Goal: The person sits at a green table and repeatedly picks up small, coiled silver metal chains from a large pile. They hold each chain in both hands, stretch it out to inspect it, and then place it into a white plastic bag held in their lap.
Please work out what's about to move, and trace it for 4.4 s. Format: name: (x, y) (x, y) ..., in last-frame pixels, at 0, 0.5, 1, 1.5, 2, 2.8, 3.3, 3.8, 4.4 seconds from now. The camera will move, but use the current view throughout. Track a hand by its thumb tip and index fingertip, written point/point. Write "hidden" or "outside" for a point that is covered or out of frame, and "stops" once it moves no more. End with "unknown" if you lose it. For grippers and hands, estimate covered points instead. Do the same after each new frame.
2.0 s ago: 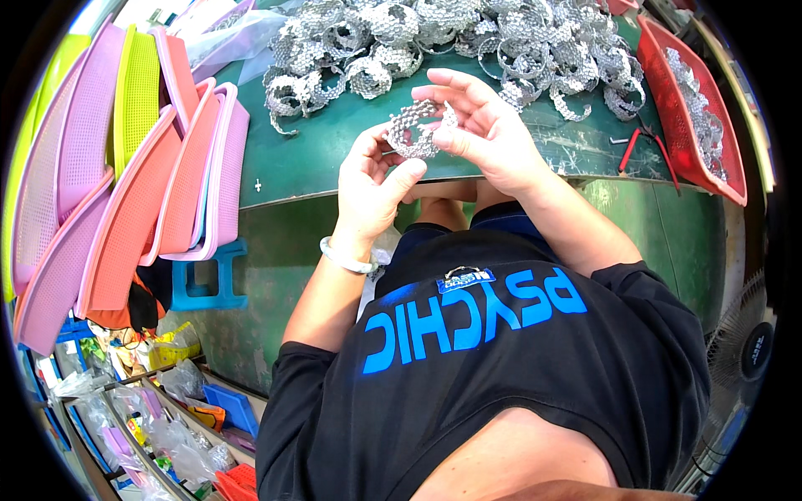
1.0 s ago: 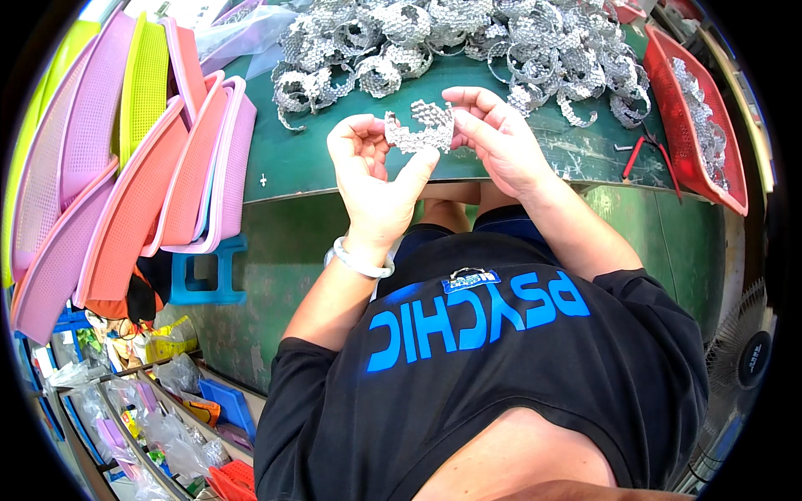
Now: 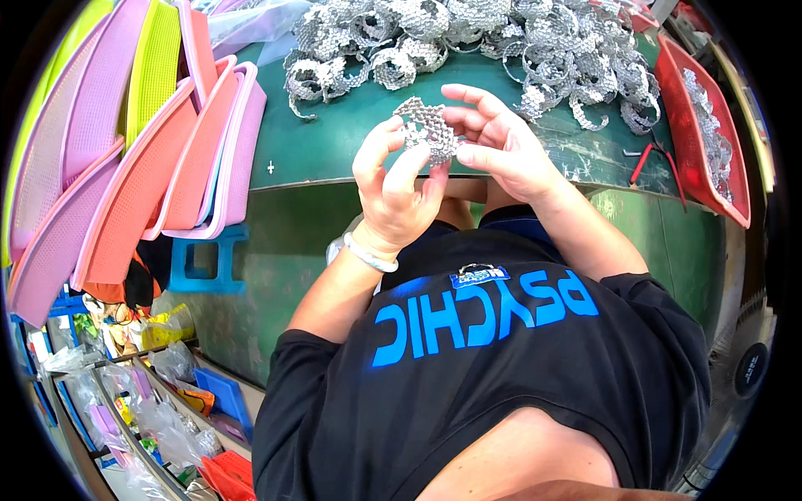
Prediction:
silver honeycomb metal cuff: (426, 130) (355, 169) hidden hidden hidden hidden hidden hidden hidden
left hand: (439, 158)/(427, 145) (372, 191)/(335, 157) (348, 264)/(343, 252) (378, 234)/(372, 221) (399, 215)/(395, 192) (402, 203)/(400, 177) (396, 208)/(394, 184) (401, 209)/(397, 186) (406, 213)/(404, 188)
right hand: (460, 153)/(444, 91) (458, 166)/(435, 111) (450, 146)/(430, 106) (430, 45)/(415, 14) (428, 29)/outside (415, 8)/outside outside outside outside

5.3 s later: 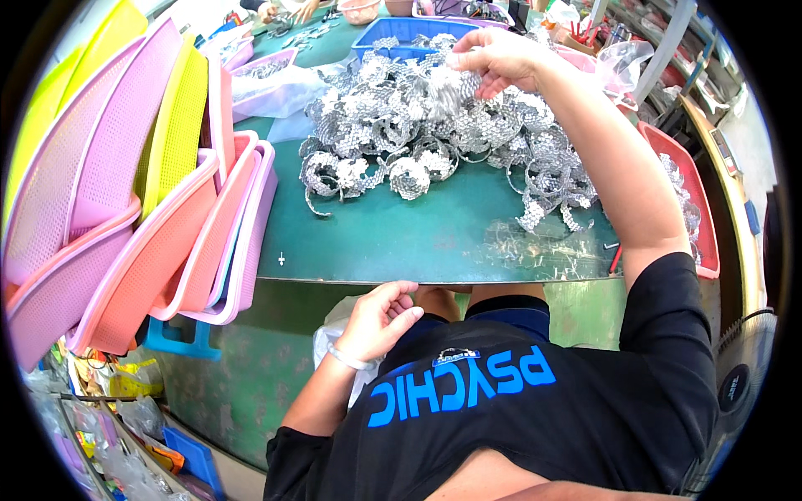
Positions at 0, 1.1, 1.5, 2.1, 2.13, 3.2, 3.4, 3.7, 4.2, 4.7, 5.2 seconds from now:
silver honeycomb metal cuff: (451, 85) (438, 63) (453, 69) (485, 104) (486, 111) (468, 194) (466, 193) (463, 192) (461, 196) (465, 201) (464, 204)
left hand: (417, 314)/(415, 291) (421, 136)/(383, 98) (419, 140)/(391, 101) (466, 166)/(446, 138) (470, 170)/(453, 144) (444, 205)/(454, 203) (438, 203)/(449, 205) (432, 203)/(438, 201) (431, 207)/(418, 196) (437, 221)/(424, 198) (441, 226)/(424, 201)
right hand: (447, 53)/(458, 49) (429, 46)/(442, 49) (454, 47)/(462, 51) (517, 97)/(495, 86) (520, 107)/(495, 92) (498, 210)/(481, 168) (496, 213)/(479, 170) (491, 213)/(480, 170) (487, 218)/(483, 171) (485, 229)/(492, 174) (485, 233)/(492, 180)

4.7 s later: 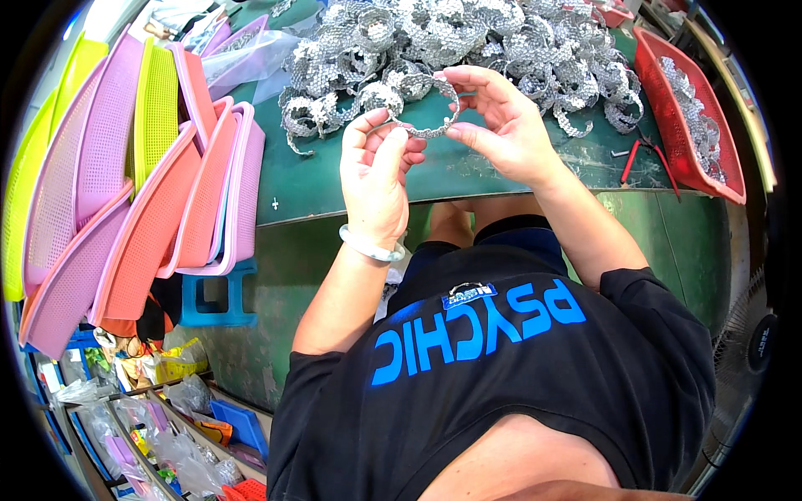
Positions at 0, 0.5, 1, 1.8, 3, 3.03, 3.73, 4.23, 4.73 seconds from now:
silver honeycomb metal cuff: (424, 106) (422, 110) (426, 115) (422, 140) (437, 124) (438, 124) (441, 124) (447, 133) (450, 130)
left hand: (397, 132)/(383, 113) (401, 136)/(385, 116) (398, 138)/(395, 122) (392, 145)/(409, 117) (401, 133)/(402, 110) (403, 132)/(401, 110) (437, 141)/(402, 105) (455, 167)/(420, 99) (456, 171)/(415, 116)
right hand: (452, 132)/(446, 74) (453, 137)/(445, 79) (450, 142)/(447, 82) (439, 174)/(442, 129) (465, 148)/(466, 101) (466, 146)/(465, 99) (474, 141)/(465, 103) (464, 148)/(450, 97) (483, 117)/(458, 99)

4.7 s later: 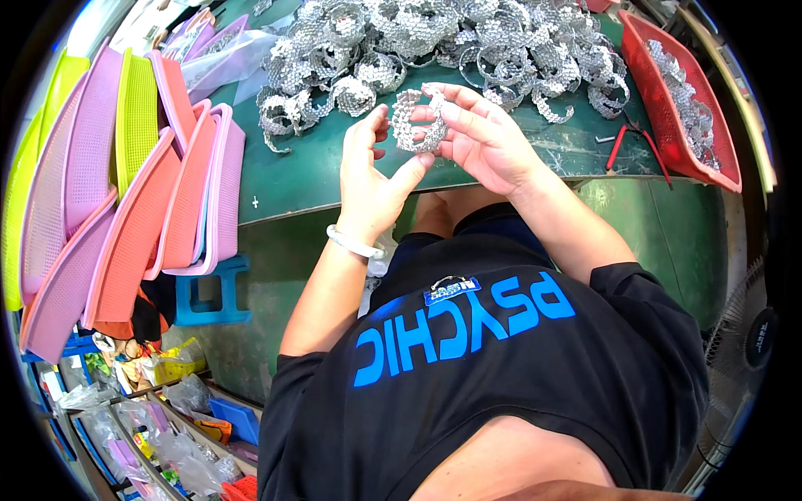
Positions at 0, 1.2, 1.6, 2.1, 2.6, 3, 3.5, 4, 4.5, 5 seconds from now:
silver honeycomb metal cuff: (419, 120) (423, 120) (426, 126) (433, 131) (438, 122) (439, 119) (432, 119) stops
left hand: (427, 162)/(384, 109) (434, 153)/(386, 118) (434, 160)/(396, 119) (424, 163)/(422, 135) (416, 161)/(430, 133) (434, 169)/(397, 114) (432, 162)/(411, 117) (429, 150)/(407, 119) (426, 144)/(404, 123) (422, 142)/(399, 128)
right hand: (451, 105)/(427, 88) (455, 101)/(423, 106) (449, 113)/(430, 108) (463, 104)/(429, 107) (445, 153)/(422, 95) (449, 150)/(430, 79) (442, 149)/(428, 82) (443, 132)/(431, 85) (450, 115)/(430, 96) (460, 109)/(432, 114)

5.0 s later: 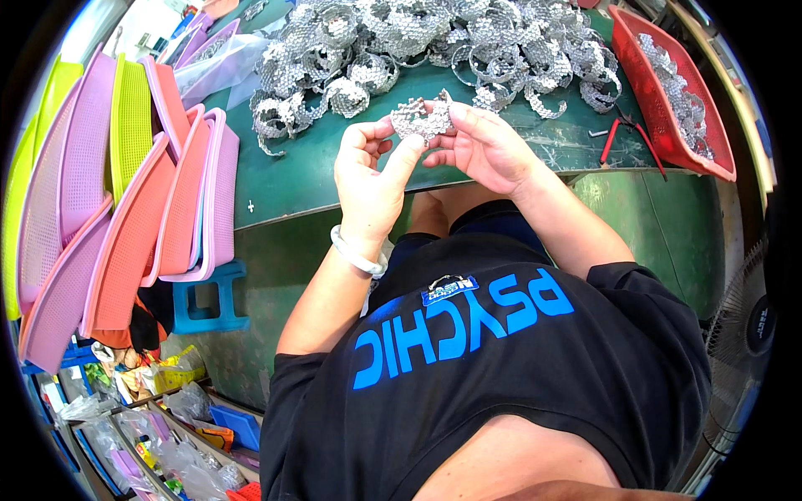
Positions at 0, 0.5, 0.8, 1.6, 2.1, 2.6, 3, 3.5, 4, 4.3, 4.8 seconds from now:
silver honeycomb metal cuff: (422, 118) (416, 124) (414, 125) (418, 122) (418, 122) (422, 124) (425, 123) (432, 120) (475, 100) (648, 45) hidden
left hand: (417, 140)/(394, 127) (423, 141)/(378, 122) (428, 144)/(372, 120) (429, 153)/(378, 122) (424, 149)/(380, 114) unknown
right hand: (453, 106)/(426, 112) (454, 107)/(421, 109) (452, 113)/(434, 110) (447, 122)/(431, 108) (444, 132)/(424, 111) (442, 133)/(424, 114) (443, 140)/(428, 105) (445, 152)/(437, 90) (487, 134)/(490, 68) (644, 53)/(660, 28) (573, 65)/(571, 35)

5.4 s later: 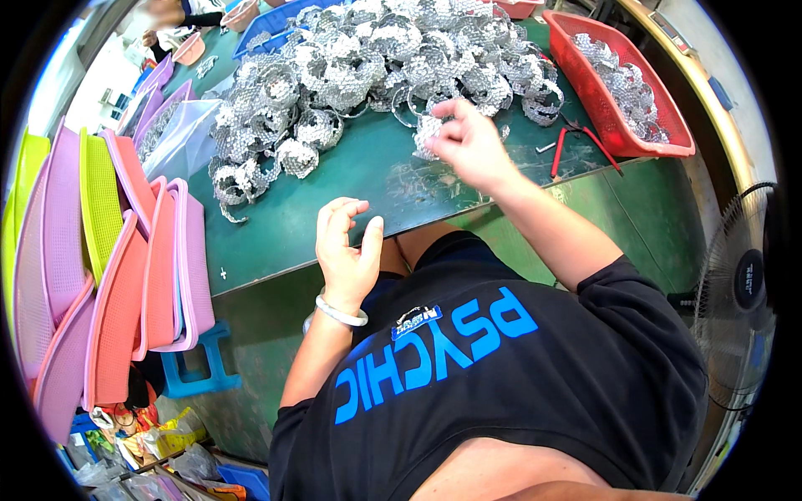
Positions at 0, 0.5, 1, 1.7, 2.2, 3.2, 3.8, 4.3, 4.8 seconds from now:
silver honeycomb metal cuff: (429, 135) (418, 139) (397, 154) (380, 163) (378, 162) (379, 159) (409, 157) hidden hidden
silver honeycomb metal cuff: (409, 106) (406, 115) (387, 151) (374, 151) (365, 151) (362, 154) (313, 158) (367, 166) (366, 177)
silver honeycomb metal cuff: hidden hidden (411, 174) (381, 179) (375, 174) (372, 172) (371, 167) hidden hidden
left hand: (373, 221)/(366, 207) (389, 221)/(379, 204) (395, 188)/(362, 138) (376, 157)/(363, 147) (359, 147)/(353, 146) (352, 146)/(351, 149) (303, 158)/(319, 156) (325, 171)/(348, 166) (329, 168)/(359, 174)
right hand: (429, 143)/(434, 116) (439, 122)/(435, 109) (423, 133)/(414, 119) (389, 176)/(394, 128) (391, 158)/(385, 122) (392, 156)/(383, 127) (426, 160)/(409, 151) (397, 170)/(372, 121) (385, 191)/(361, 140)

